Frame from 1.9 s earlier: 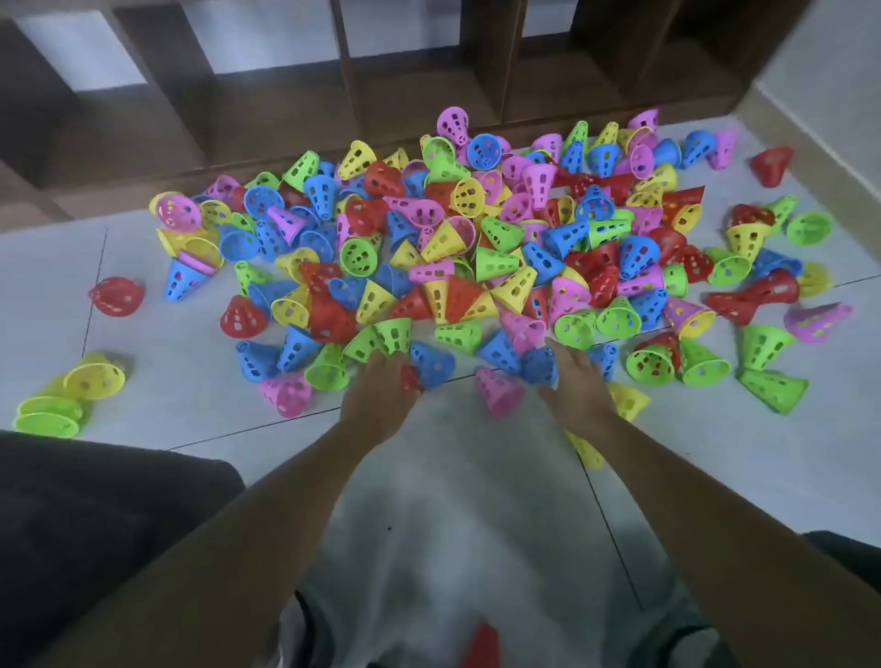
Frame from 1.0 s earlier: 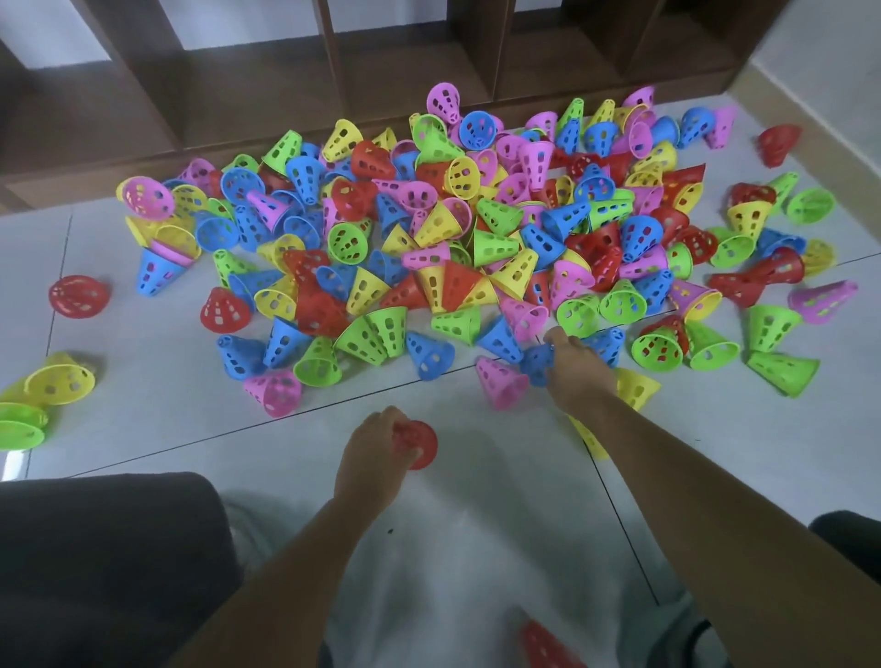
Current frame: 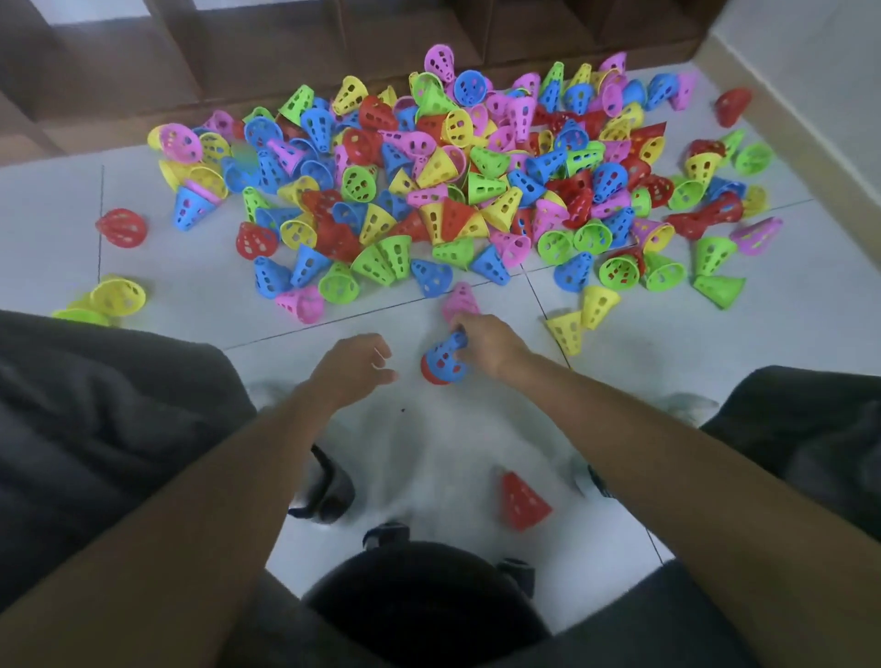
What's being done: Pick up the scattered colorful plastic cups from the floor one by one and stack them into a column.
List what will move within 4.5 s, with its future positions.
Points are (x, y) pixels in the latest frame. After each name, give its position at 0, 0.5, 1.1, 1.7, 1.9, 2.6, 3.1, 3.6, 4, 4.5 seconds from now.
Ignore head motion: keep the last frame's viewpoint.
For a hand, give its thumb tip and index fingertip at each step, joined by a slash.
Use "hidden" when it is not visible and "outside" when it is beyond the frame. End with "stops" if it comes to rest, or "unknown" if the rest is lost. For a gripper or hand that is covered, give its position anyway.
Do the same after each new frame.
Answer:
red perforated cup: (522, 501) (522, 501) (510, 511) (458, 354) (445, 342) (441, 367) (441, 367) (441, 367) (441, 367) hidden
pink perforated cup: (301, 303) (301, 303) (301, 303) (301, 303) (294, 295) (304, 309) (351, 328) (405, 326) (422, 329) (453, 352)
yellow perforated cup: (564, 331) (564, 331) (564, 331) (564, 331) (564, 331) (564, 331) (564, 331) (566, 324) (552, 341) (532, 322)
left hand: (395, 377)/(385, 362) (399, 398)/(392, 386) (385, 390)/(377, 382) (321, 328)/(304, 310) (308, 313)/(289, 292) (300, 314)/(292, 303) (363, 343)/(343, 334) (422, 335)/(394, 337) (428, 332)/(407, 325) (456, 362)/(454, 333)
right hand: (462, 354)/(456, 334) (483, 384)/(481, 367) (492, 497)/(510, 487) (463, 341)/(468, 334) (450, 336)/(455, 321) (454, 363)/(452, 344) (517, 338)/(522, 324) (554, 336)/(573, 307) (550, 356)/(561, 337) (520, 335)/(545, 304)

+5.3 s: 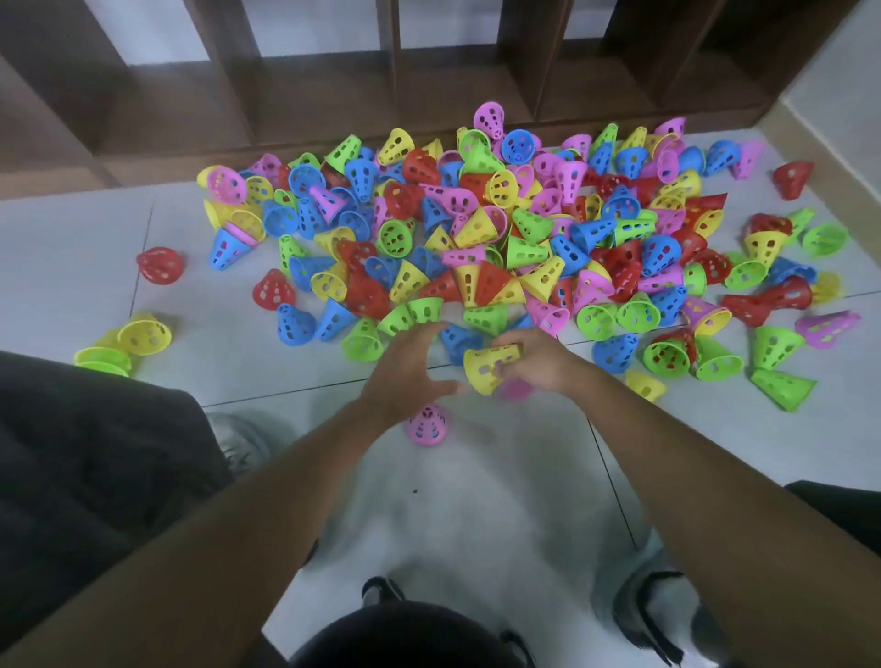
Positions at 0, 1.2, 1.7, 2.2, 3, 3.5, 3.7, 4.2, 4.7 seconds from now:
yellow perforated cup: (490, 368) (428, 421) (433, 425) (433, 425) hidden hidden hidden hidden hidden
pink perforated cup: (515, 388) (515, 366) (480, 375) (478, 384) (435, 425) (433, 429) (433, 429) (433, 429) hidden
yellow perforated cup: (644, 386) (644, 386) (644, 386) (644, 386) (628, 417) (516, 396) (462, 378) (418, 379) (429, 417)
left hand: (459, 387)/(443, 328) (431, 435)/(419, 403) (457, 365)/(449, 352) (463, 374)/(468, 362) (426, 438)/(421, 412) (451, 409)/(438, 375) (469, 402)/(451, 364) (419, 396)/(407, 371) (430, 438)/(430, 405)
right hand: (492, 374)/(493, 347) (521, 366)/(520, 360) (500, 378)/(502, 368) (521, 394)/(527, 388) (631, 403)/(633, 399) (526, 385)/(529, 386) (479, 377)/(479, 382) (463, 353)/(462, 350) (453, 338)/(458, 330)

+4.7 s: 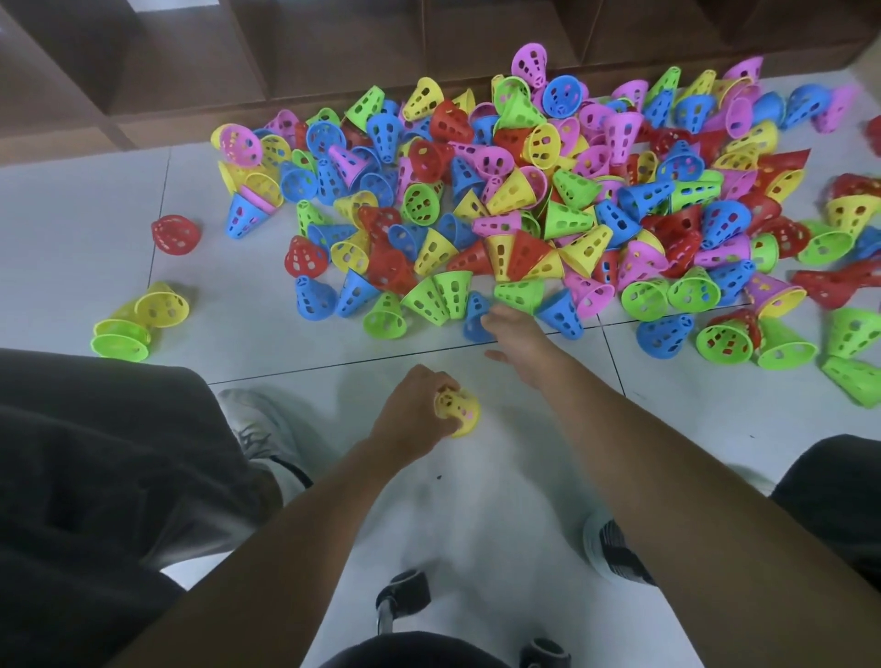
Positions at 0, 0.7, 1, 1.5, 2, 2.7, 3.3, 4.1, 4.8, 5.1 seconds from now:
blue perforated cup: (478, 318) (480, 317) (463, 347) (462, 396) (431, 406) (415, 415) hidden hidden hidden hidden
blue perforated cup: (560, 315) (560, 315) (560, 315) (550, 308) (551, 323) (433, 363) (408, 404) (410, 406) hidden hidden
green perforated cup: (520, 295) (520, 295) (520, 295) (520, 295) (520, 295) (520, 295) (520, 295) (428, 341) (408, 393) (407, 408)
left hand: (456, 425)/(457, 390) (442, 343)/(435, 338) (459, 332)/(443, 335) (476, 395)/(466, 379) (426, 417)/(434, 386) (436, 376)/(418, 340) (406, 410)/(395, 390) (410, 352)/(386, 335) (415, 396)/(400, 382) (416, 419)/(401, 393)
right hand: (484, 317)/(488, 307) (501, 318)/(499, 317) (500, 346)/(491, 349) (560, 314)/(556, 291) (573, 317)/(568, 293) (455, 353)/(458, 350) (510, 324)/(523, 309) (463, 309)/(450, 327) (453, 299)/(460, 260) (464, 303)/(457, 266)

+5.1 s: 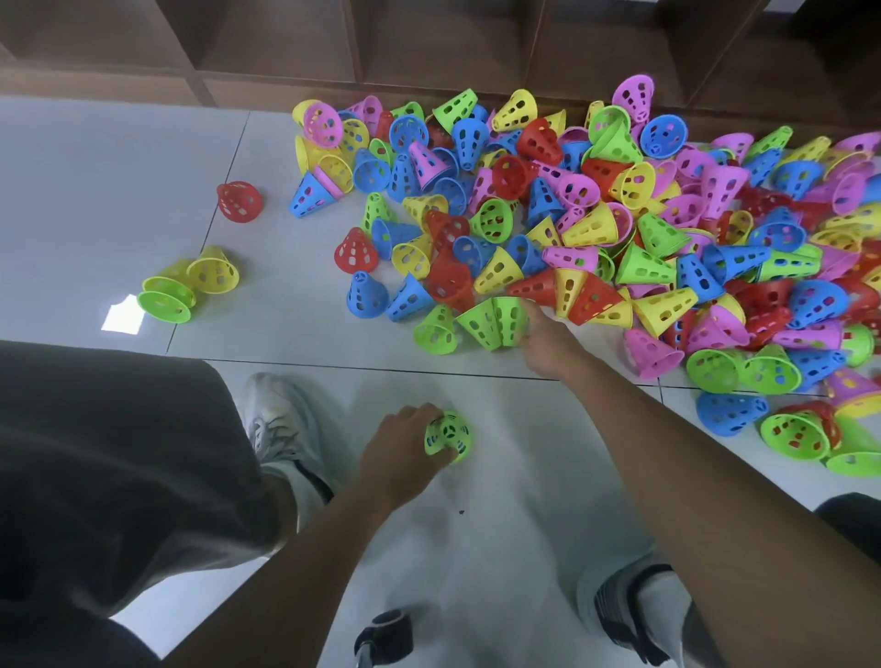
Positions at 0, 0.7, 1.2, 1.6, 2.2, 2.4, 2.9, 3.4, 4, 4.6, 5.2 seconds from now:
green perforated cup: (509, 320) (510, 346) (458, 362) (455, 429) (388, 411) (358, 391) (348, 396) hidden hidden hidden hidden
green perforated cup: (480, 324) (480, 324) (480, 324) (476, 327) (480, 342) (463, 330) (352, 329) (338, 380) (349, 390) (339, 393) (339, 393)
green perforated cup: (436, 331) (436, 331) (436, 331) (436, 331) (436, 331) (436, 331) (436, 331) (436, 331) (423, 334) (350, 321) (341, 366)
left hand: (453, 449)/(441, 417) (456, 390)/(444, 376) (466, 378)/(443, 340) (460, 433)/(442, 409) (389, 421)/(382, 385) (360, 400)/(355, 367) (373, 352)/(348, 303) (358, 391)/(343, 371) (366, 411)/(347, 374) (338, 314)/(342, 320) (355, 365)/(338, 355)
right hand: (524, 335)/(523, 294) (532, 326)/(528, 332) (484, 350)/(485, 358) (479, 324)/(477, 303) (472, 318)/(474, 322) (465, 299)/(468, 304) (378, 311)/(373, 316) (432, 308)/(447, 315) (412, 325)/(439, 330) (363, 340)/(374, 308) (432, 318)/(444, 285)

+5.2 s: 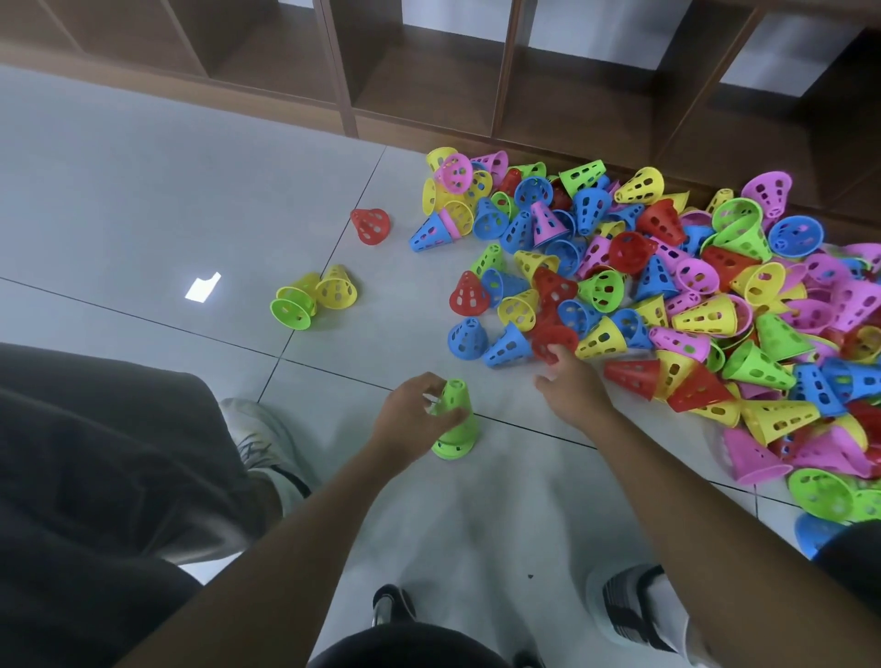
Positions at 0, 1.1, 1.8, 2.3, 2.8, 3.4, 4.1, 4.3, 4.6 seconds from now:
green perforated cup: (454, 412) (451, 437) (451, 437) hidden hidden hidden hidden hidden hidden
red perforated cup: (553, 342) (460, 343) (439, 397) (453, 432) (449, 436) (449, 436) hidden hidden hidden
blue perforated cup: (508, 347) (508, 347) (508, 347) (463, 359) (432, 357) (442, 398) (450, 428) (454, 435) (454, 435)
blue perforated cup: (467, 339) (467, 339) (467, 339) (467, 339) (467, 339) (467, 339) (469, 360) (462, 356) (454, 368)
left hand: (463, 412)/(449, 398) (467, 372)/(447, 341) (433, 398)/(420, 385) (451, 431)/(445, 408) (434, 360)/(415, 360) (449, 395)/(435, 390) (463, 442)/(446, 410) (453, 409)/(439, 404) (452, 379)/(421, 360)
right hand: (536, 378)/(550, 346) (484, 334)/(482, 341) (486, 351)/(471, 368) (490, 346)/(477, 356) (475, 326)/(454, 344) (466, 352)/(467, 312) (477, 347)/(485, 336) (479, 336)/(482, 337) (477, 347)/(468, 360)

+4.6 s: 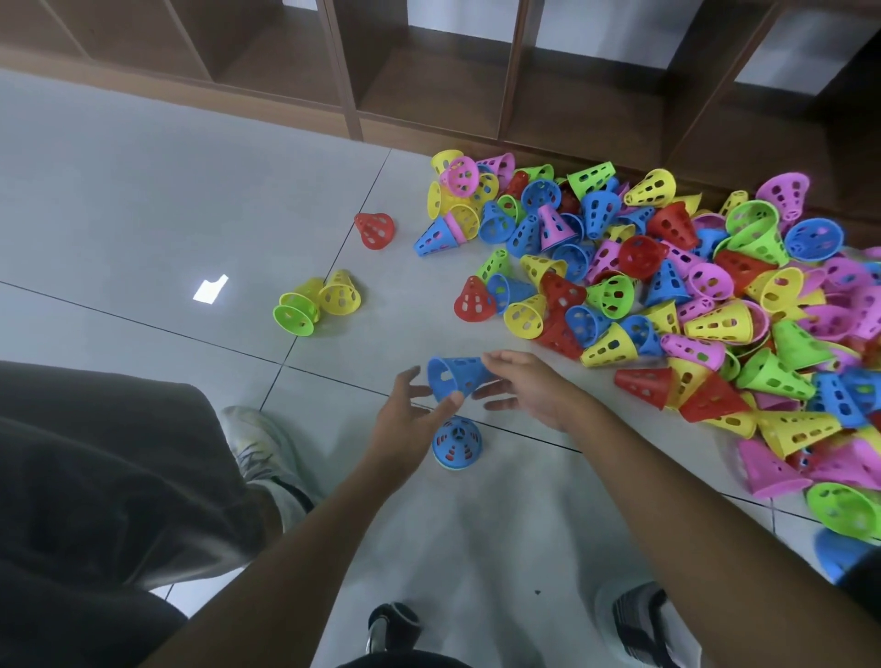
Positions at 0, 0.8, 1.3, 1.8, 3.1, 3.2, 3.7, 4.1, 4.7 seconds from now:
blue perforated cup: (458, 376) (467, 389) (478, 401) (459, 449) hidden hidden hidden hidden hidden
yellow perforated cup: (610, 347) (603, 347) (574, 356) (509, 362) (459, 446) stops
blue perforated cup: (641, 335) (641, 335) (641, 335) (641, 335) (631, 362) (636, 362) (550, 352) (470, 370) (457, 408)
red perforated cup: (557, 335) (557, 335) (557, 335) (557, 335) (557, 335) (557, 335) (557, 335) (557, 335) (540, 343)
left hand: (457, 390)/(425, 369) (464, 420)/(433, 393) (468, 443)/(460, 401) (473, 483)/(456, 405) (472, 467)/(448, 419) (472, 465)/(446, 417) (482, 422)/(459, 400) (466, 399)/(454, 370) (452, 419)/(413, 430)
right hand: (482, 356)/(473, 368) (598, 361)/(610, 351) (596, 349)/(586, 345) (534, 355)/(534, 343) (611, 396)/(628, 373) (617, 395)/(633, 376) (574, 346)/(567, 363) (491, 357)/(482, 372) (537, 364)/(533, 356)

